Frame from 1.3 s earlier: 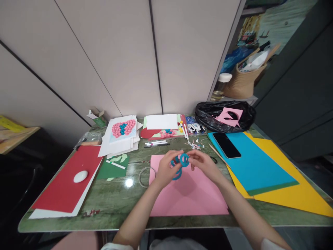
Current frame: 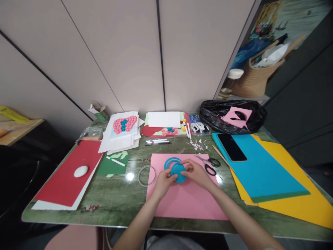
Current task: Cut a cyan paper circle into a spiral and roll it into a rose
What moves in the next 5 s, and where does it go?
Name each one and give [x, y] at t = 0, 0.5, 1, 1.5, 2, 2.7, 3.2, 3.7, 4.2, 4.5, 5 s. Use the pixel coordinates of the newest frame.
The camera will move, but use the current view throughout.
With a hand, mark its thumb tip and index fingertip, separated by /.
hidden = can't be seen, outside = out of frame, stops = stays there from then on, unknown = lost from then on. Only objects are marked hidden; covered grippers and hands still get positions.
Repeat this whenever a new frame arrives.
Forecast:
cyan paper spiral: [177, 172] [179, 168] [190, 167] [192, 181] [185, 178] [182, 171] [181, 170] stops
thin roll of double-sided tape: [147, 176] [147, 176] [147, 176] [147, 176] [147, 176] [147, 176] [147, 176] [147, 176] [171, 176] [171, 174] [170, 173]
left hand: [180, 175]/[179, 174] [167, 167]/[168, 169] [172, 179]/[186, 194] [181, 173]/[200, 185] [180, 174]/[188, 171] [180, 171]/[181, 163] [177, 168]/[179, 160] [152, 182]/[152, 176] [169, 185]/[168, 184] [177, 187]/[176, 182] [178, 184]/[177, 179]
right hand: [182, 173]/[181, 165] [183, 169]/[187, 169] [197, 163]/[194, 160] [199, 172]/[196, 167] [191, 178]/[191, 173] [188, 169]/[188, 166] [188, 169]/[187, 164] [191, 185]/[185, 175] [187, 181]/[183, 174] [184, 181]/[179, 173] [182, 183]/[180, 182]

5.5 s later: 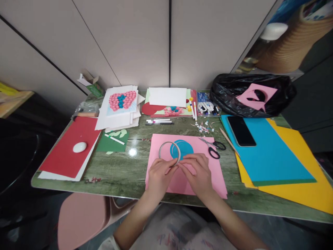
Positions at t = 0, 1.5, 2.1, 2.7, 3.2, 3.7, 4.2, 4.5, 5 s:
thin roll of double-sided tape: [170, 154] [170, 154] [177, 158] [175, 157] [172, 156] [174, 158] [171, 158] [170, 156] [171, 159]
left hand: [178, 165]/[178, 160] [178, 165]/[178, 159] [179, 166]/[179, 167] [176, 165]/[177, 168] [175, 166]/[176, 166] [174, 163]/[174, 165] [176, 165]/[177, 166] [178, 165]/[177, 166] [175, 168]/[174, 169]
right hand: [181, 164]/[181, 163] [183, 167]/[182, 167] [185, 163]/[186, 163] [185, 166]/[184, 166] [186, 165]/[184, 164] [189, 160]/[187, 150] [184, 163]/[181, 162] [183, 162]/[183, 163] [194, 151]/[193, 152]

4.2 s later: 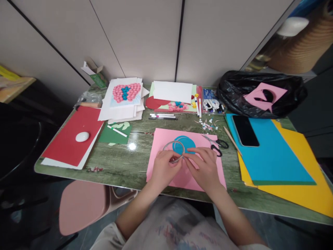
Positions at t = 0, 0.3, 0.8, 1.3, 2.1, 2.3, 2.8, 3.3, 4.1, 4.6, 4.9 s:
thin roll of double-sided tape: [174, 152] [174, 150] [174, 153] [153, 144] stops
small white piece of tape: hidden hidden hidden [192, 144] [187, 147] stops
left hand: [180, 160]/[180, 160] [182, 159]/[181, 160] [179, 162]/[177, 163] [167, 161]/[170, 154] [182, 158]/[185, 151] [181, 158]/[185, 151] [181, 157]/[184, 152] [181, 157]/[184, 151] [182, 157]/[185, 150] stops
right hand: [188, 157]/[185, 156] [187, 157]/[187, 158] [198, 147]/[197, 148] [196, 143]/[191, 145] [196, 148]/[186, 146] [196, 148]/[186, 146] [197, 148]/[186, 147] [197, 149]/[187, 147] stops

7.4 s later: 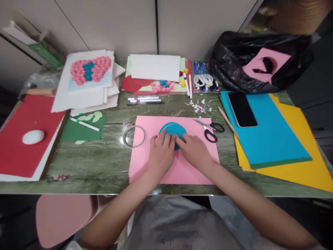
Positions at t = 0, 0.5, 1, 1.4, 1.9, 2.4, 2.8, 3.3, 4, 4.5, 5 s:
pointed wooden craft stick: [228, 122] [228, 122] [228, 122] [228, 122] [228, 122] [228, 122] [228, 122] [228, 122] [228, 122] [225, 118] [222, 99]
left hand: [172, 146]/[175, 136] [163, 133]/[164, 123] [167, 125]/[168, 122] [168, 125]/[170, 124] [169, 126]/[171, 122] [168, 125]/[170, 122] [168, 125]/[170, 121] [168, 124]/[170, 124] [167, 123]/[170, 122] [175, 120]/[172, 124] [178, 128]/[172, 128]
right hand: [182, 144]/[177, 140] [181, 145]/[177, 138] [181, 145]/[176, 137] [181, 143]/[176, 137] [181, 140]/[177, 139] [178, 138]/[177, 137] [176, 136]/[179, 138] [179, 132]/[182, 134] [187, 129]/[190, 130] [226, 126]/[230, 126] [211, 108]/[207, 103]

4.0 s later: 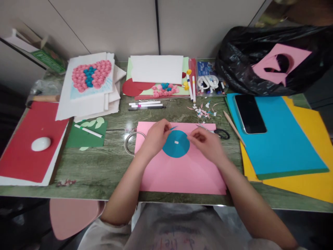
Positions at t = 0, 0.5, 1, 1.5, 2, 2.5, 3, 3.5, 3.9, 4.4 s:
pointed wooden craft stick: [234, 128] [230, 124] [227, 112] [198, 116] [198, 117] [197, 118] [202, 114] [207, 110] [210, 112] [208, 109]
left hand: [168, 131]/[171, 130] [176, 130]/[173, 133] [180, 141]/[173, 140] [180, 143]/[175, 142] [183, 145]/[176, 143] [182, 147]/[179, 142] [188, 149]/[182, 140] [187, 145]/[183, 139] [187, 141]/[181, 137] [185, 142]/[183, 137]
right hand: [190, 137]/[192, 139] [232, 133]/[236, 133] [214, 123]/[211, 115] [192, 122]/[190, 120] [193, 124]/[189, 121] [191, 125]/[189, 123] [191, 125]/[192, 124] [191, 125]/[194, 123] [189, 128]/[193, 118] [186, 129]/[192, 121]

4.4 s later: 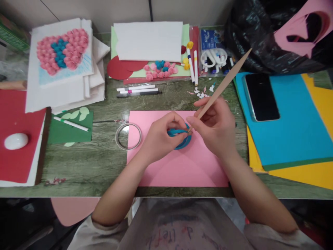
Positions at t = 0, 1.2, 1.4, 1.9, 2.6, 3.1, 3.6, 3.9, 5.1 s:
pointed wooden craft stick: [221, 90] [240, 101] [243, 103] [246, 102] [252, 106] stops
left hand: [186, 134]/[183, 129] [189, 129]/[183, 128] [190, 129]/[186, 126] [188, 130]/[189, 124] [189, 128]/[188, 121] [186, 126]/[190, 108] [186, 126]/[189, 100] [186, 126]/[190, 101] [185, 126]/[191, 120]
right hand: [187, 119]/[196, 108] [235, 113]/[242, 105] [239, 116]/[248, 109] [246, 108]/[256, 103] [192, 127]/[194, 119] [194, 120]/[193, 117] [193, 120]/[193, 119] [194, 120]/[193, 120] [196, 121]/[194, 122]

